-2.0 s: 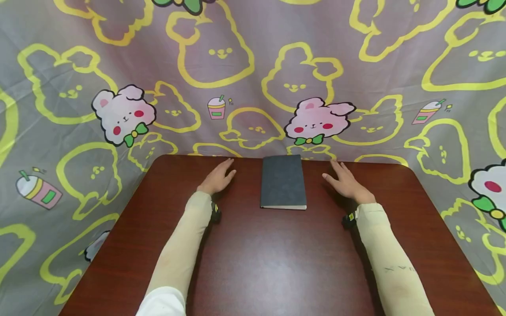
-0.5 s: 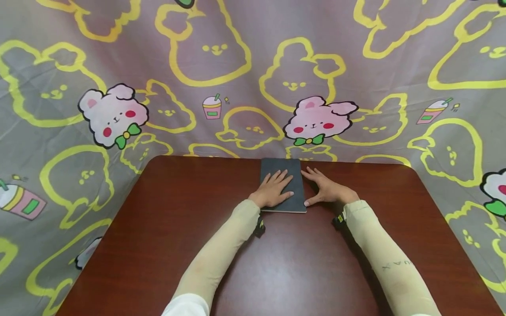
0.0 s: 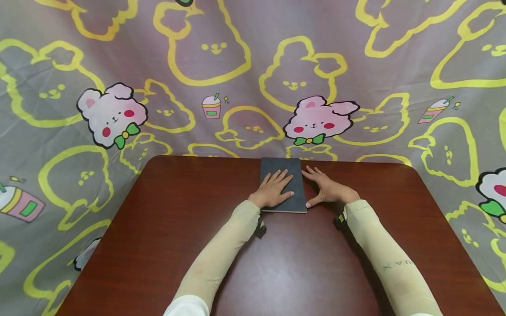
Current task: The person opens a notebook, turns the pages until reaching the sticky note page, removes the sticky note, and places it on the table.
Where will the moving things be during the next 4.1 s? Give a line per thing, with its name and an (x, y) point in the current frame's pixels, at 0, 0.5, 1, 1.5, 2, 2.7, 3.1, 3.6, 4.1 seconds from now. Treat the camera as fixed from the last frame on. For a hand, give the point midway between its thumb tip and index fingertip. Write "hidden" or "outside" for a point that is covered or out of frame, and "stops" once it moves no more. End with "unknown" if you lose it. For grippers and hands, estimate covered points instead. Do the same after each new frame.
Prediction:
dark blue-gray notebook with white pages: (283, 185) (283, 185) (283, 184) (283, 183) (283, 183) (283, 185) (280, 185) (277, 185) (265, 184)
left hand: (293, 184) (294, 186) (294, 185) (296, 182) (304, 175) (291, 168) (277, 165) (260, 163) (230, 169)
right hand: (303, 188) (303, 188) (303, 186) (302, 180) (300, 175) (293, 179) (294, 187) stops

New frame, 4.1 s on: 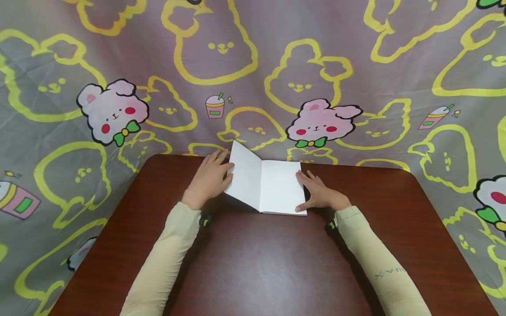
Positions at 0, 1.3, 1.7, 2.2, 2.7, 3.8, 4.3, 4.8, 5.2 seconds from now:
left hand: (232, 169) (251, 185) (252, 187) (256, 190) (262, 191) (274, 201) (272, 201) (271, 204) (267, 207)

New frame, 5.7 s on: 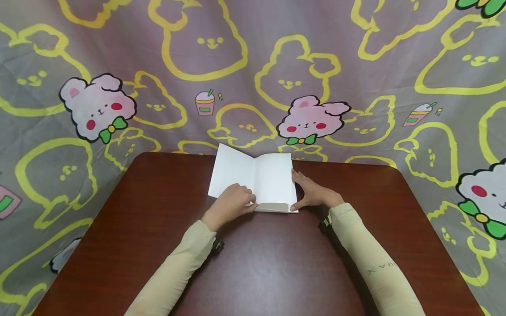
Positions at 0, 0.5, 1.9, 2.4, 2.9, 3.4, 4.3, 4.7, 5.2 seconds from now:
left hand: (252, 206) (249, 207) (224, 190) (213, 196) (209, 202) (209, 207) (243, 189) (252, 181) (252, 182)

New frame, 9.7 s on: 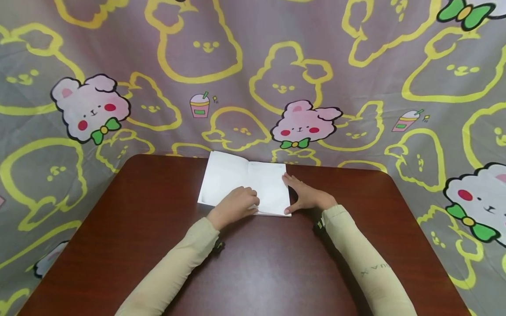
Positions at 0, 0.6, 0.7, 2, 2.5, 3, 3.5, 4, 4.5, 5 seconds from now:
left hand: (255, 209) (249, 207) (248, 207) (239, 184) (228, 188) (208, 197) (200, 206) (201, 210) (209, 201) (242, 186)

